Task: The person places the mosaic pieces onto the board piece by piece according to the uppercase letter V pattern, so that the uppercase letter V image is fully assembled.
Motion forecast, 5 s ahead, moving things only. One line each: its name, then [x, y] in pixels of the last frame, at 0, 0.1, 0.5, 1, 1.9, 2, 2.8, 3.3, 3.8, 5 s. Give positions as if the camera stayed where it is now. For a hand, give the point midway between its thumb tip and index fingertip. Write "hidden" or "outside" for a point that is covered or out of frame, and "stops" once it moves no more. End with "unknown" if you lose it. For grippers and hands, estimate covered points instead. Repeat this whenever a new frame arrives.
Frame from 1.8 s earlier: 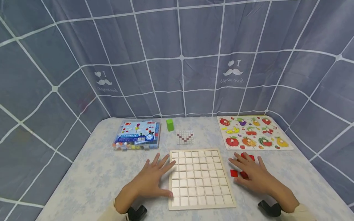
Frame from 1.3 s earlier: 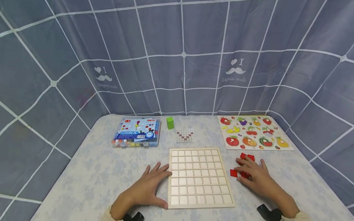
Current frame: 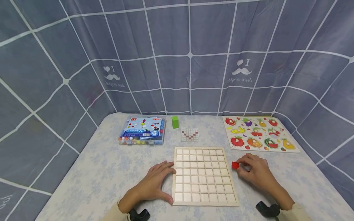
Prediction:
red square mosaic tile: [235, 165] [231, 161] [203, 148] [180, 162] stops
right hand: [236, 168] [231, 164] [204, 150] [181, 163] [180, 165] [180, 164] [202, 161] [251, 166] [254, 166] [256, 168]

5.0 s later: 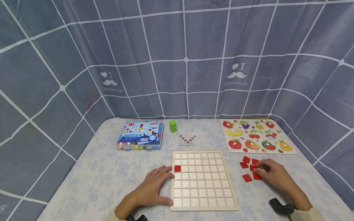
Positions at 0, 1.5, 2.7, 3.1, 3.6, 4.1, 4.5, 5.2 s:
red square mosaic tile: [253, 168] [255, 167] [227, 160] [194, 167] [186, 175] stops
right hand: [254, 170] [256, 172] [228, 163] [194, 170] [185, 177] stops

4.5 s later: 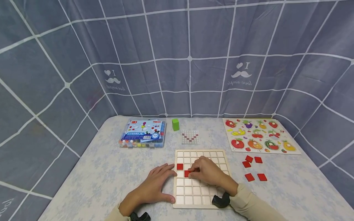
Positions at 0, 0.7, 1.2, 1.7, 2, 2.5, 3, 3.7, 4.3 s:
red square mosaic tile: [258, 160] [258, 160] [258, 160] [258, 160] [258, 160] [258, 159] [258, 159] [252, 155] [210, 165]
right hand: [186, 176] [186, 176] [215, 154] [258, 160] [257, 161] [258, 161] [258, 162] [250, 158] [209, 167]

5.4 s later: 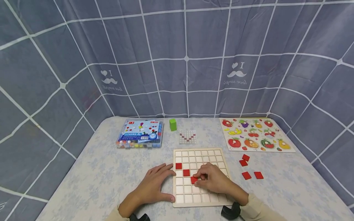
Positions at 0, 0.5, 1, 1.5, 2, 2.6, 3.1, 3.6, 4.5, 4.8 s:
right hand: [192, 182] [191, 182] [192, 183] [192, 183] [192, 184] [192, 183] [194, 184] [193, 183] [241, 154] [244, 160]

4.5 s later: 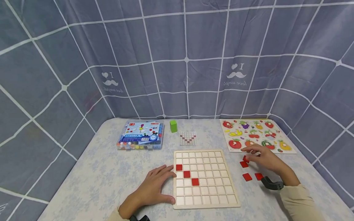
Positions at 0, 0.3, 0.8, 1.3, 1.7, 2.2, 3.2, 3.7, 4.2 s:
red square mosaic tile: [246, 158] [246, 158] [246, 158] [246, 158] [246, 159] [247, 156] [213, 178] [205, 189] [203, 187]
right hand: [242, 154] [245, 160] [244, 160] [244, 160] [244, 160] [245, 157] [211, 180] [202, 191] [200, 189]

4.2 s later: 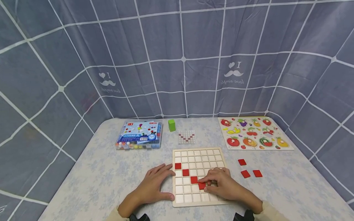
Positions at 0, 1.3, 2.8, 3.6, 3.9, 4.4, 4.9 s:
right hand: [199, 187] [200, 190] [235, 153] [241, 163] stops

